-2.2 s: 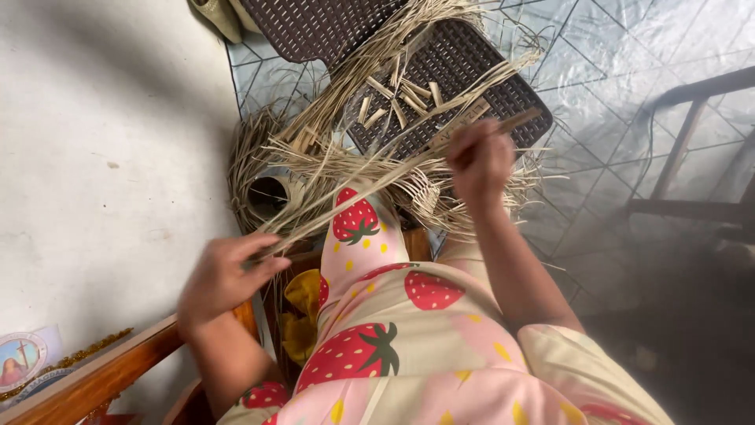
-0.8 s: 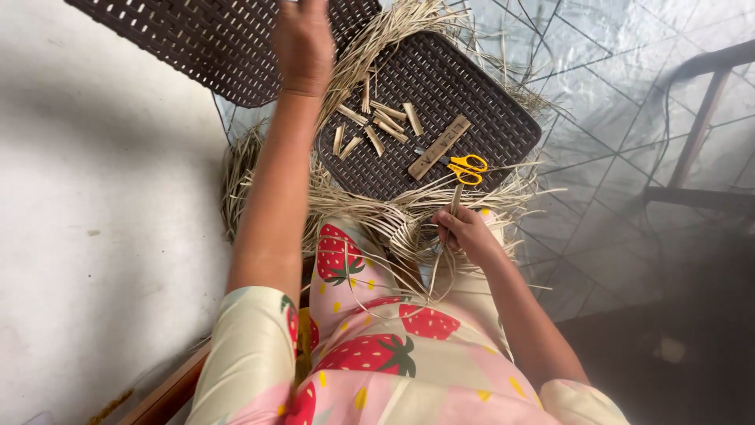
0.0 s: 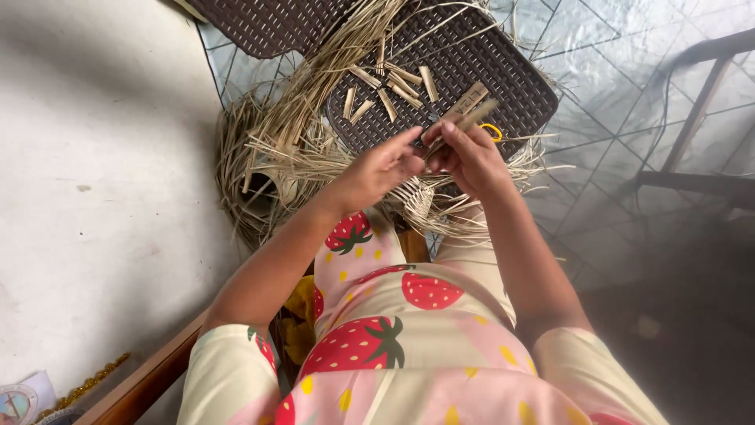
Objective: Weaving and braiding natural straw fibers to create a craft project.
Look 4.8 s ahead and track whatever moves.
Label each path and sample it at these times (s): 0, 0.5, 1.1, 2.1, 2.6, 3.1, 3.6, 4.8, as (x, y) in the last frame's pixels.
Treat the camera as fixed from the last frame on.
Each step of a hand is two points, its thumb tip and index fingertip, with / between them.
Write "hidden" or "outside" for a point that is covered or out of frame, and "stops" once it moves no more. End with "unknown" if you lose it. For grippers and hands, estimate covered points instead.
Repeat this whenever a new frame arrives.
yellow-handled scissors: (488, 132) (488, 132) (488, 132) (488, 132) (491, 129) (531, 108) (477, 116) (466, 130)
split straw leaf strip: (446, 137) (432, 121) (431, 104) (399, 109) (403, 115) (407, 122) (431, 141) (437, 141)
left hand: (417, 163)/(418, 124) (417, 120)/(427, 121) (422, 114)/(423, 118) (395, 119)/(396, 126) (400, 122)/(399, 118) (401, 132)/(406, 128) (421, 158)/(429, 141) (442, 156)/(437, 161)
right hand: (450, 123)/(435, 129) (427, 121)/(428, 103) (438, 93)/(443, 89) (472, 111)/(477, 109) (489, 138)/(489, 127) (537, 130)/(516, 114) (445, 120)/(462, 93) (447, 133)/(458, 109)

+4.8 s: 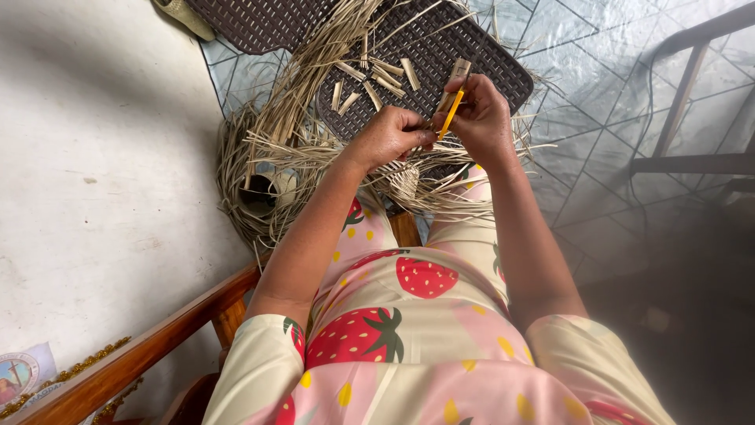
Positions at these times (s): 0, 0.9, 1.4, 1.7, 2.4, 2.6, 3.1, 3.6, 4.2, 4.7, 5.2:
yellow-handled scissors: (454, 106) (491, 98) (444, 145) (442, 131) (433, 120) (431, 113) (429, 83) (407, 91) stops
flat bamboo scraper: (453, 87) (453, 87) (453, 87) (453, 87) (453, 87) (453, 87) (453, 87) (453, 87) (453, 87) (453, 87) (486, 70)
split straw leaf strip: (428, 125) (413, 127) (412, 112) (412, 109) (405, 107) (402, 102) (386, 88) (384, 90) (405, 42) (340, 40) hidden
left hand: (433, 140)/(428, 146) (409, 138)/(413, 142) (408, 119)/(403, 126) (408, 112)/(404, 119) (411, 104)/(410, 104) (411, 96)/(408, 99) (391, 88)/(402, 87) (382, 95)/(382, 79) (239, 82)/(242, 74) (299, 68)/(307, 60) (362, 67)/(375, 61)
right hand: (438, 116)/(450, 90) (471, 102)/(487, 82) (428, 160)/(424, 125) (429, 148)/(423, 129) (412, 140)/(412, 122) (409, 134)/(410, 115) (428, 111)/(442, 69) (400, 99)/(398, 91) (602, 19)/(608, 25) (475, 88)/(489, 108) (465, 112)/(478, 113)

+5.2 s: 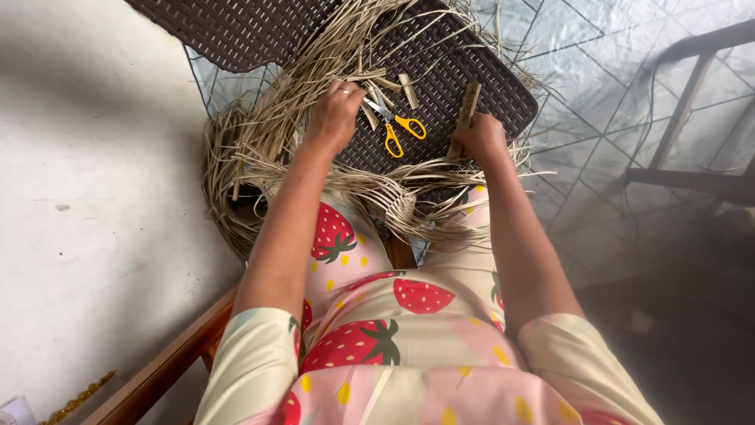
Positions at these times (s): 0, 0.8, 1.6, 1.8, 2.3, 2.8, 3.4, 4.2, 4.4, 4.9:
flat bamboo scraper: (465, 119) (455, 123) (426, 133) (498, 121) (420, 191) (446, 145) (416, 191) (434, 164) (482, 132) (447, 144)
single thin straw strand: (368, 85) (385, 112) (382, 168) (393, 165) (381, 184) (391, 171) (378, 189) (378, 184) (370, 171) (389, 183)
left hand: (351, 100)/(363, 93) (385, 115)/(382, 117) (373, 186)/(362, 200) (324, 205)/(322, 214) (381, 186)/(379, 190) (354, 186)/(353, 202) (362, 187)/(367, 200) (374, 191)/(366, 202) (324, 201)/(316, 209) (383, 204)/(383, 212)
right hand: (453, 137)/(466, 137) (438, 105)/(416, 117) (400, 111)/(410, 139) (484, 89)/(485, 115) (376, 153)/(377, 184) (420, 126)/(426, 141) (373, 165)/(379, 193) (392, 130)/(392, 149) (444, 96)/(448, 124) (406, 120)/(415, 138)

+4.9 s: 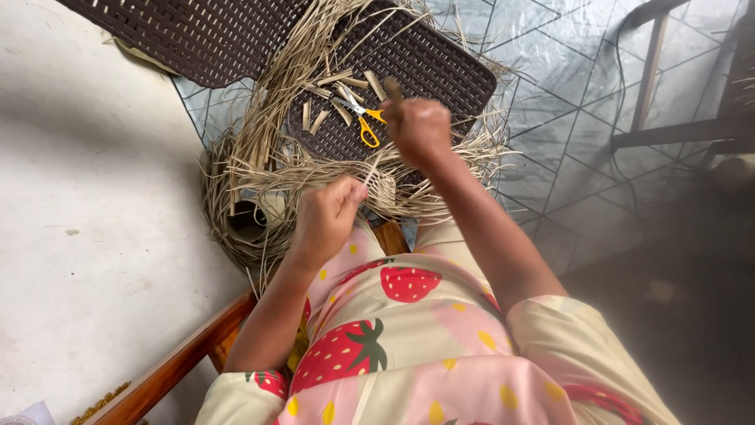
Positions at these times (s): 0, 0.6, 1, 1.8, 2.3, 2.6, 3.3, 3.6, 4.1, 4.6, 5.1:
flat bamboo scraper: (399, 112) (494, 71) (373, 152) (384, 149) (455, 104) (370, 192) (487, 101) (391, 131) (435, 87) (403, 121) (463, 114)
single thin straw strand: (372, 171) (385, 163) (364, 172) (358, 175) (298, 144) (356, 202) (346, 159) (359, 145) (367, 164) (256, 166) (357, 148)
left hand: (364, 190)/(365, 199) (317, 234)/(325, 232) (345, 180)/(350, 181) (348, 182)/(343, 198) (278, 194)/(292, 189) (375, 222)/(383, 218) (325, 170)/(335, 179) (351, 160)/(343, 162) (341, 195)/(335, 204) (338, 170)/(342, 175) (277, 165)/(278, 173)
right hand: (383, 107)/(395, 125) (495, 47)/(488, 74) (360, 154)/(363, 172) (372, 149)/(353, 159) (452, 84)/(440, 110) (349, 176)/(351, 202) (468, 101)/(474, 101) (384, 133)/(364, 128) (423, 78)/(430, 86) (377, 106)/(372, 124) (454, 99)/(461, 117)

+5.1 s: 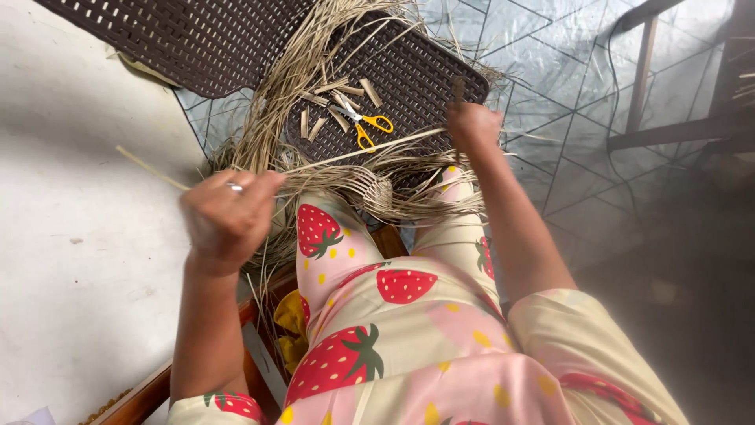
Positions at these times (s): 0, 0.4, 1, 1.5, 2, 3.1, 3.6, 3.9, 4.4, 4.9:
flat bamboo scraper: (459, 118) (371, 136) (481, 95) (386, 108) (350, 154) (367, 184) (460, 121) (426, 119) (430, 110) (441, 102)
single thin straw strand: (354, 155) (343, 147) (334, 173) (336, 167) (341, 172) (364, 191) (371, 201) (348, 162) (350, 202) (371, 163)
left hand: (273, 174)/(274, 182) (335, 153)/(329, 166) (251, 201)/(252, 208) (311, 192)/(311, 201) (351, 177)/(349, 181) (349, 201)/(352, 199) (287, 263)/(288, 274) (303, 195)/(305, 201) (302, 249)/(306, 250) (327, 181)/(333, 178)
right hand: (449, 104)/(457, 121) (361, 137)/(347, 139) (475, 80)/(472, 98) (362, 108)/(376, 112) (335, 151)/(352, 158) (351, 180)/(374, 194) (453, 116)/(455, 128) (419, 113)/(404, 108) (418, 95)/(424, 125) (431, 118)/(444, 97)

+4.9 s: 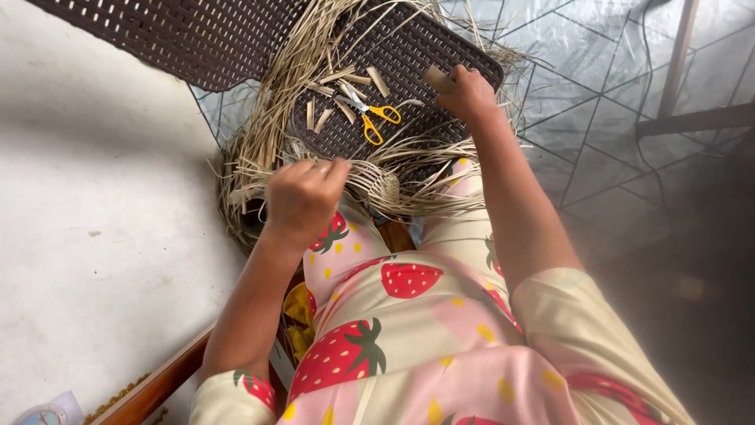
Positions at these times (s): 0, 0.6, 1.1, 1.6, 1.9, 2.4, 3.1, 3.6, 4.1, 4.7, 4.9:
single thin straw strand: (377, 150) (370, 126) (330, 141) (348, 225) (334, 202) (331, 189) (404, 202) (426, 156) (391, 166) (435, 137) (419, 148)
left hand: (333, 168)/(339, 165) (276, 135)/(280, 136) (298, 123)/(289, 121) (344, 168)/(362, 153) (289, 131)/(301, 119) (260, 127)/(271, 114) (402, 205)/(399, 167) (378, 177)/(374, 186) (288, 208)/(292, 211) (369, 185)/(370, 185) (371, 183)/(373, 182)
right hand: (440, 104)/(454, 82) (460, 118)/(461, 120) (379, 160)/(377, 155) (351, 257)/(360, 260) (375, 265)/(385, 261) (392, 266)/(398, 263) (416, 207)/(409, 201) (455, 142)/(446, 136) (421, 157)/(418, 154) (426, 141)/(428, 134) (413, 159)/(414, 154)

